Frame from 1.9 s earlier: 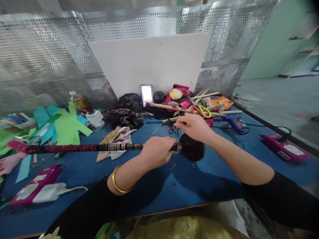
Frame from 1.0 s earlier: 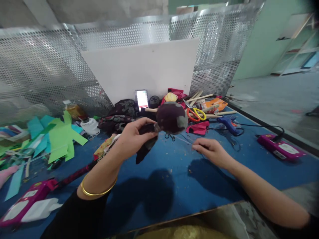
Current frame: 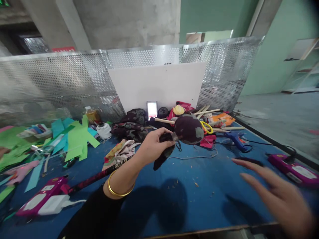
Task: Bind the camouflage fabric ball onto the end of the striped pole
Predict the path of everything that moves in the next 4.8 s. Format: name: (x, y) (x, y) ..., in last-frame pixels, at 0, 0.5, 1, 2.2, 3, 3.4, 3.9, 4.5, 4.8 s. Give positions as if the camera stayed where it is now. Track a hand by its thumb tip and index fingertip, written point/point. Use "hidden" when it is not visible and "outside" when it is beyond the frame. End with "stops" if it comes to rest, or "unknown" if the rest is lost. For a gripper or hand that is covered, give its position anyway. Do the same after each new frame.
striped pole with camouflage fabric ball: (120, 164) (118, 172) (129, 169) (137, 170) (205, 143) (204, 143) (203, 144) (202, 145) (197, 141)
thin gray string: (197, 157) (190, 156) hidden (204, 177) (206, 180) (203, 177) (202, 177) (201, 179) (219, 156)
left hand: (175, 143)/(175, 138) (184, 147)/(183, 141) (185, 156)/(189, 152) (185, 147)/(188, 145) (195, 163)/(189, 160) (192, 166)/(192, 164) (193, 163)/(182, 160) (189, 161)/(185, 160) (184, 154)/(184, 151)

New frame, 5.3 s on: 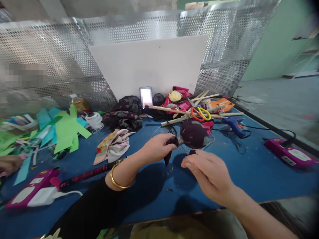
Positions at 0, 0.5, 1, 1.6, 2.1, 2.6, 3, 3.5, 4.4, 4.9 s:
striped pole with camouflage fabric ball: (116, 163) (123, 160) (131, 153) (119, 158) (123, 159) (126, 158) (123, 156) (128, 146) (131, 144) (122, 158)
thin gray string: (184, 150) (184, 143) (185, 141) (181, 144) (181, 152) (208, 144) (180, 146) (185, 144) (180, 143) (177, 143)
left hand: (175, 146)/(175, 148) (179, 156)/(176, 158) (176, 162)/(181, 162) (172, 146)/(176, 139) (175, 147)/(177, 143) (175, 151)/(177, 147) (174, 151)/(175, 146) (173, 156)/(178, 156) (173, 151)/(179, 143) (171, 145)/(174, 141)
right hand: (188, 165)/(183, 171) (183, 124)/(184, 140) (181, 121)/(185, 126) (185, 145)/(186, 146) (185, 170)/(180, 177) (183, 161)/(182, 169) (185, 141)/(187, 150) (182, 133)/(187, 141) unknown

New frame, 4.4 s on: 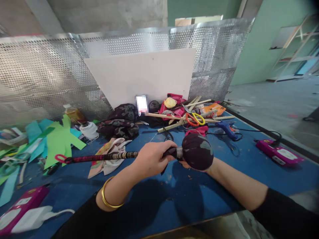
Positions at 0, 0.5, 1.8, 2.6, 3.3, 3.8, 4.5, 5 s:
striped pole with camouflage fabric ball: (129, 155) (119, 169) (131, 154) (124, 158) (119, 169) (116, 169) (124, 161) (178, 132)
thin gray string: (177, 151) (174, 150) (181, 150) (179, 150) (176, 160) (176, 152) (180, 151) (174, 149)
left hand: (171, 158)/(176, 151) (169, 152)/(171, 148) (173, 164)/(177, 158) (171, 155)/(174, 147) (171, 153)/(172, 150) (171, 158)/(172, 158) (175, 162)/(178, 151) (165, 144)/(165, 144)

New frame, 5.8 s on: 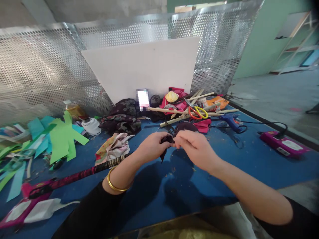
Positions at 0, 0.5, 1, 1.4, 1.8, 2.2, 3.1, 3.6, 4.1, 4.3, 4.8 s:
striped pole with camouflage fabric ball: (117, 161) (120, 154) (114, 156) (186, 121) (104, 168) (114, 160) (127, 145) (120, 161) (126, 165) (125, 165) (133, 169)
thin gray string: (174, 143) (176, 139) (177, 141) (178, 143) (175, 137) (183, 143) (178, 140) (175, 139) (180, 144) (179, 142) (187, 145)
left hand: (171, 145)/(174, 146) (172, 151)/(174, 153) (172, 144)/(177, 136) (170, 136)/(173, 135) (172, 138)/(174, 133) (171, 139)/(176, 134) (173, 151)/(182, 143) (170, 143)/(174, 137) (174, 144)/(176, 138) (172, 141)/(174, 135) (181, 145)/(180, 136)
right hand: (176, 140)/(181, 151) (173, 128)/(181, 134) unknown

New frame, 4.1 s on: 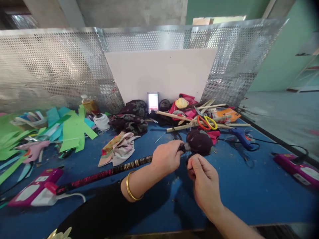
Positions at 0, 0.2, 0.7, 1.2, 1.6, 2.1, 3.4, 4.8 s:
striped pole with camouflage fabric ball: (131, 165) (131, 164) (139, 171) (144, 174) (200, 143) (199, 140) (201, 144) (133, 190)
thin gray string: (188, 153) (188, 150) (195, 155) (193, 155) (195, 157) (193, 155) (193, 156) (201, 139)
left hand: (181, 152)/(184, 145) (180, 149)/(182, 142) (188, 153)/(188, 145) (180, 153)/(185, 147) (185, 157)/(182, 155) (182, 159)/(187, 152) (180, 168)/(183, 167) (186, 167)/(186, 167)
right hand: (193, 158)/(191, 171) (204, 150)/(201, 161) (211, 145)/(204, 157) (208, 147)/(204, 160) (207, 148)/(203, 160) (207, 149)/(202, 159) (199, 151)/(196, 159) (203, 156)/(204, 169)

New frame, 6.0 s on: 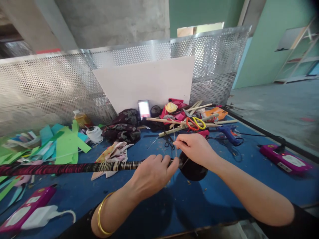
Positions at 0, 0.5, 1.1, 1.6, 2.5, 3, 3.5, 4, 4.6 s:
striped pole with camouflage fabric ball: (112, 167) (103, 162) (113, 159) (110, 163) (121, 171) (119, 173) (122, 180) (123, 183) (154, 165)
thin gray string: (176, 147) (175, 154) (183, 148) (178, 155) (165, 169) (164, 168) (169, 157) (175, 164) (161, 162)
left hand: (167, 167)/(175, 160) (156, 158)/(164, 152) (166, 170)/(173, 164) (154, 161)/(162, 154) (157, 164)/(161, 159) (157, 158)/(160, 154) (168, 166)/(166, 154) (161, 167)/(163, 156) (157, 159)/(162, 161)
right hand: (175, 142)/(179, 149) (182, 160)/(183, 154) (192, 130)/(192, 134) unknown

